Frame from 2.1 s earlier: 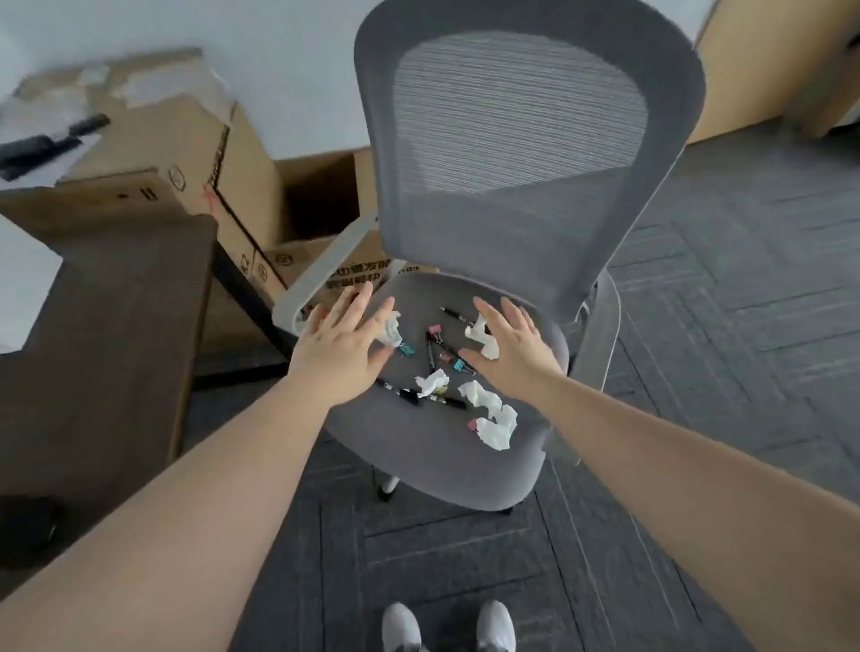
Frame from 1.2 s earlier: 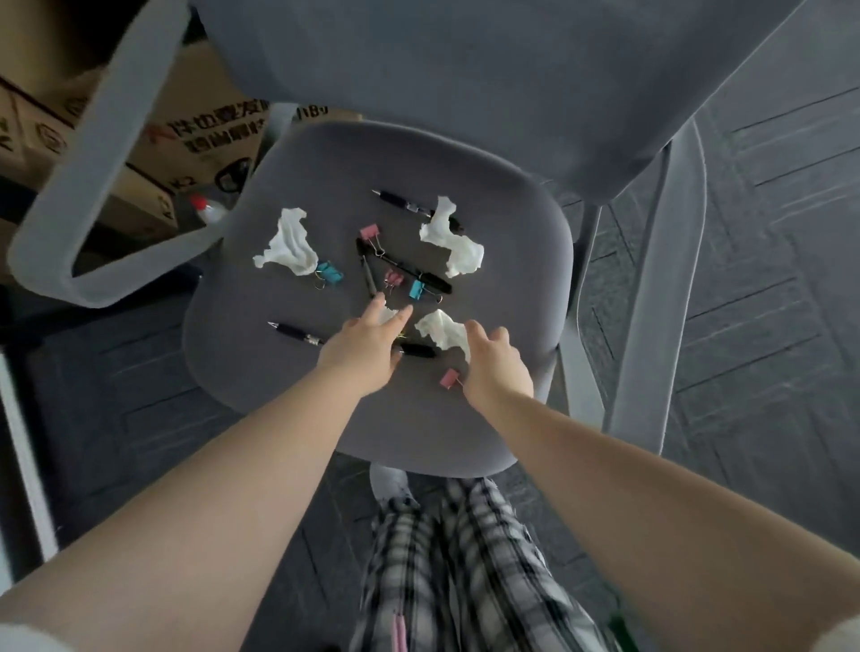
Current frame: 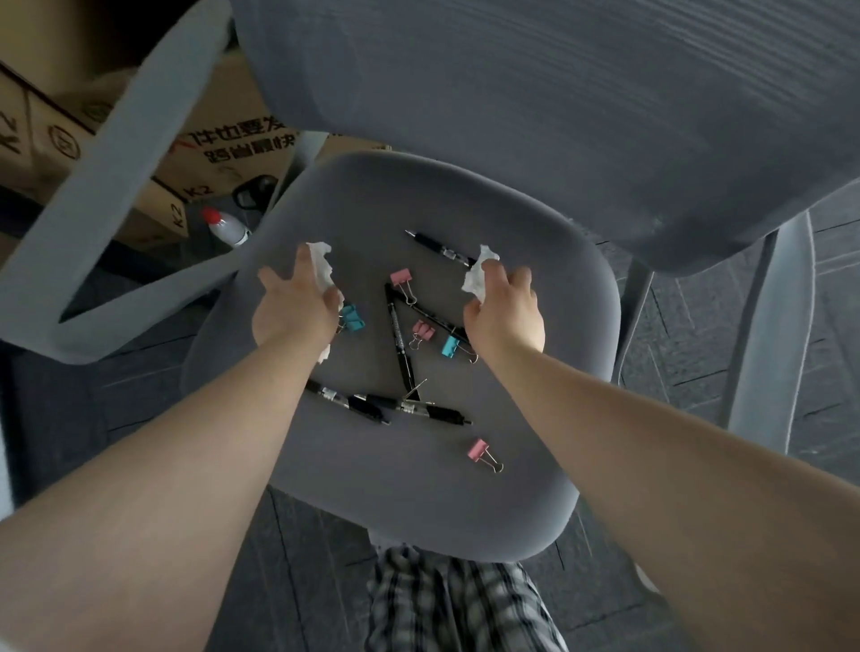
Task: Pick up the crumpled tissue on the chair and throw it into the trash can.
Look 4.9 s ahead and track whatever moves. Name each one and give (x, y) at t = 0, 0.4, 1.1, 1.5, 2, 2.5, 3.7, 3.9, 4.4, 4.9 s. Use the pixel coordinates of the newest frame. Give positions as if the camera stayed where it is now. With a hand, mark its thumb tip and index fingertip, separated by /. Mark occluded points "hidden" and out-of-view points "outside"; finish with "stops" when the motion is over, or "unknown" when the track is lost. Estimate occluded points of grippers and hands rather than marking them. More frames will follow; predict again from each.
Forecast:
crumpled white tissue: (320, 266) (327, 289) (225, 450) outside outside outside hidden hidden hidden hidden
crumpled white tissue: (478, 273) (474, 289) (316, 384) outside outside outside hidden hidden hidden hidden
crumpled white tissue: (324, 352) (323, 363) (251, 532) outside outside outside hidden hidden hidden hidden
left hand: (328, 286)/(302, 250) (323, 309)/(315, 295) (223, 472)/(219, 451) outside outside outside outside outside outside outside
right hand: (485, 303)/(487, 267) (485, 297)/(487, 281) (337, 384)/(324, 365) outside outside outside outside outside outside outside

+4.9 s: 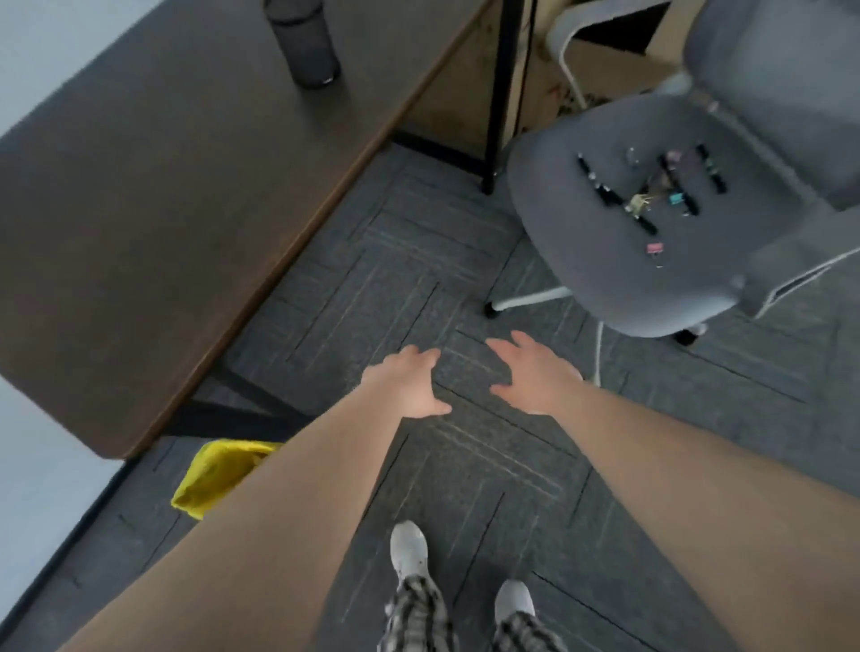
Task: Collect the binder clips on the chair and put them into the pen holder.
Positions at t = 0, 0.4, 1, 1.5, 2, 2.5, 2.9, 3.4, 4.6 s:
pink binder clip: (673, 157) (673, 157) (673, 157) (673, 157) (673, 157) (673, 157) (673, 157) (680, 164) (652, 108)
left hand: (454, 407)/(436, 346) (573, 265)/(575, 219) (628, 207)/(650, 188) (631, 199)/(637, 199) (622, 164)/(639, 144) (625, 170)/(632, 162) (636, 169)/(637, 159) (688, 161)/(688, 154) (648, 104)/(646, 96)
right hand: (490, 384)/(489, 332) (620, 274)/(628, 233) (654, 251)/(651, 239) (686, 215)/(692, 208) (669, 187)/(670, 184) (660, 190)/(662, 182) (662, 189)/(664, 182) (657, 189)/(665, 190) (688, 129)/(688, 126)

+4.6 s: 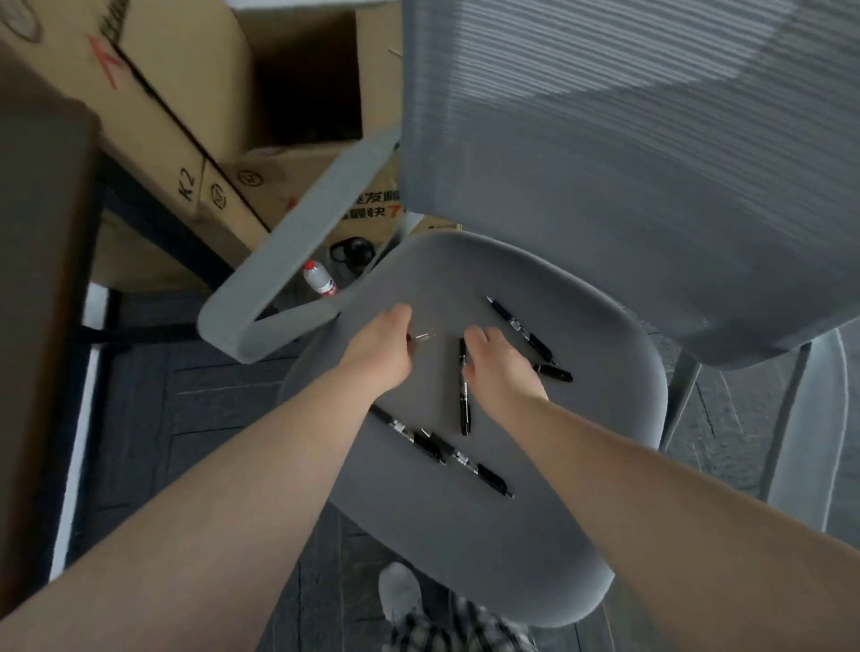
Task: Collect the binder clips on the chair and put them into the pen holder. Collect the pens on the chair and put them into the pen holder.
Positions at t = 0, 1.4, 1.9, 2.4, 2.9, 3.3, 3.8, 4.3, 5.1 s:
left hand: (410, 337)/(401, 333) outside outside outside outside outside outside outside (408, 485)/(419, 389)
right hand: (479, 362)/(476, 355) outside outside outside outside outside outside outside (472, 467)/(471, 375)

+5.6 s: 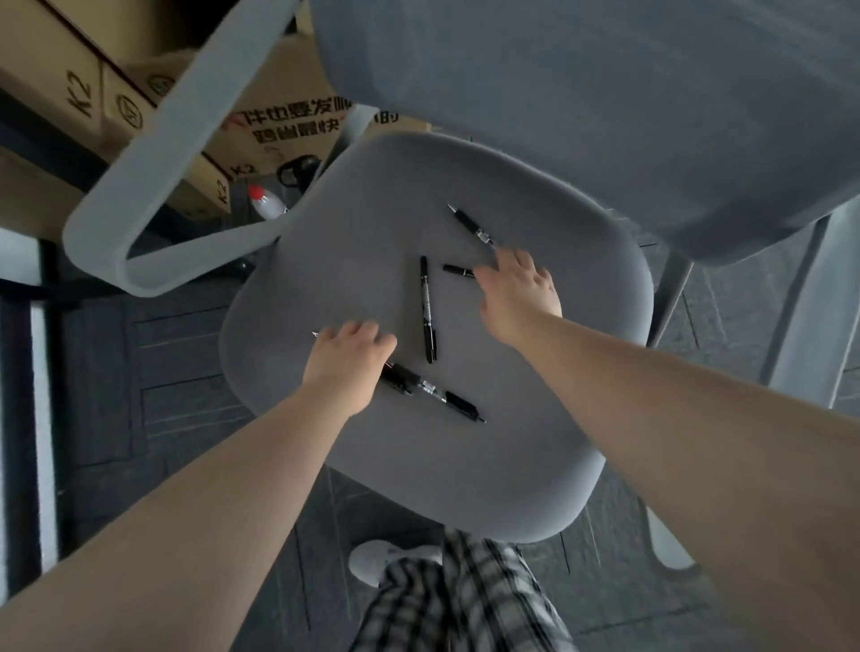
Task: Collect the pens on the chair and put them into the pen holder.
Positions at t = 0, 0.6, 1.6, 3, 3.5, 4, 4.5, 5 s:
black click pen: (392, 378) (390, 354) (402, 366) (96, 225) hidden hidden hidden outside
black click pen: (438, 393) (438, 393) (354, 275) (69, 188) hidden hidden hidden hidden
black marker pen: (426, 309) (426, 309) (426, 309) (119, 223) hidden hidden outside outside
black click pen: (477, 230) (475, 227) (476, 232) (101, 205) hidden hidden hidden outside
black marker pen: (461, 272) (465, 248) (485, 217) hidden hidden hidden hidden hidden
left hand: (354, 371)/(376, 351) (351, 360)/(366, 354) (361, 300)/(344, 288) (127, 218)/(131, 243) unknown
right hand: (502, 300)/(485, 274) (496, 274)/(488, 257) (493, 252)/(497, 243) (232, 224)/(234, 247) outside unknown

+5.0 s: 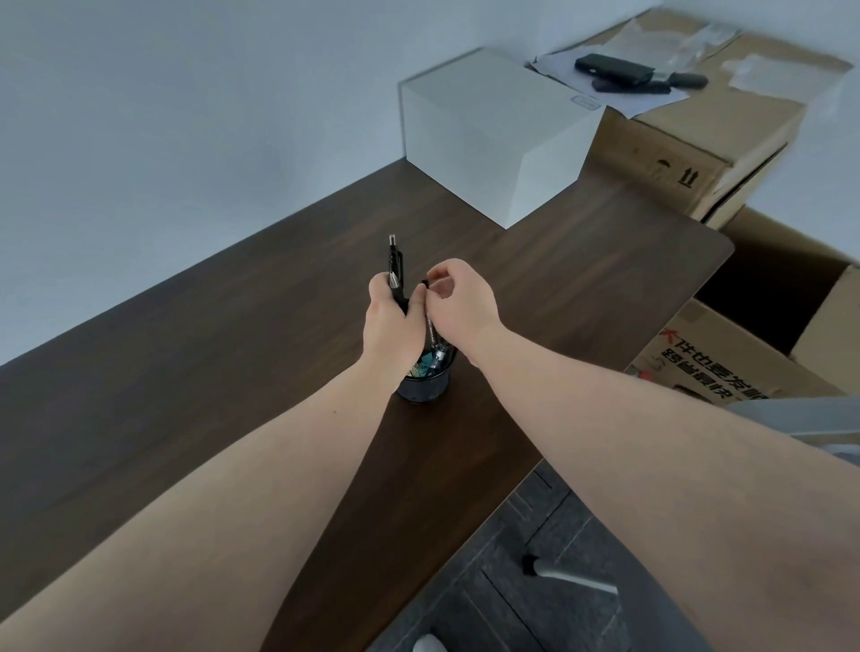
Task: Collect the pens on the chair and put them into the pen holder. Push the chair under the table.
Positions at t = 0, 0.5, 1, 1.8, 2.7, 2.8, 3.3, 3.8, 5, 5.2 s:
gray mesh office chair: (793, 437) (793, 437) (793, 437) (793, 437) (793, 437) outside outside outside outside outside
left hand: (417, 283)/(401, 285) (429, 290)/(390, 266) (466, 310)/(429, 262) outside outside outside outside outside outside outside
right hand: (430, 287)/(430, 272) (434, 294)/(443, 272) (500, 327)/(520, 285) outside outside outside outside outside unknown

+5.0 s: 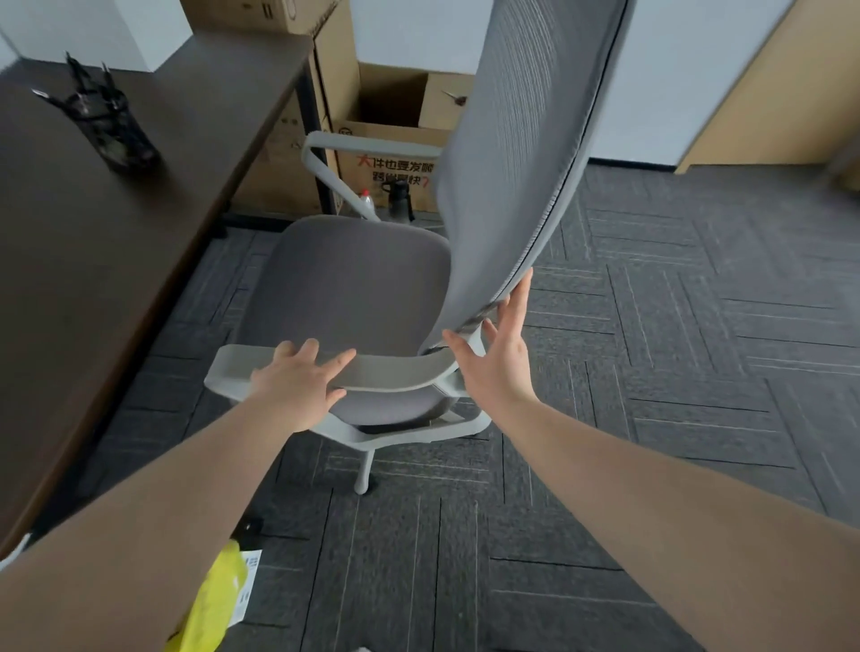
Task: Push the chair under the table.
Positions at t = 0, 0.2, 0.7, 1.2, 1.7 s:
gray mesh office chair: (417, 269) (416, 276) (385, 283) (373, 286) (375, 281)
left hand: (345, 384)/(352, 340) (328, 387)/(334, 343) (277, 399)/(286, 354) (254, 404)/(263, 359) (257, 407)/(265, 360)
right hand: (447, 332)/(531, 264) (443, 334)/(507, 275) (393, 345)/(456, 285) (368, 344)/(432, 287) (377, 345)/(430, 283)

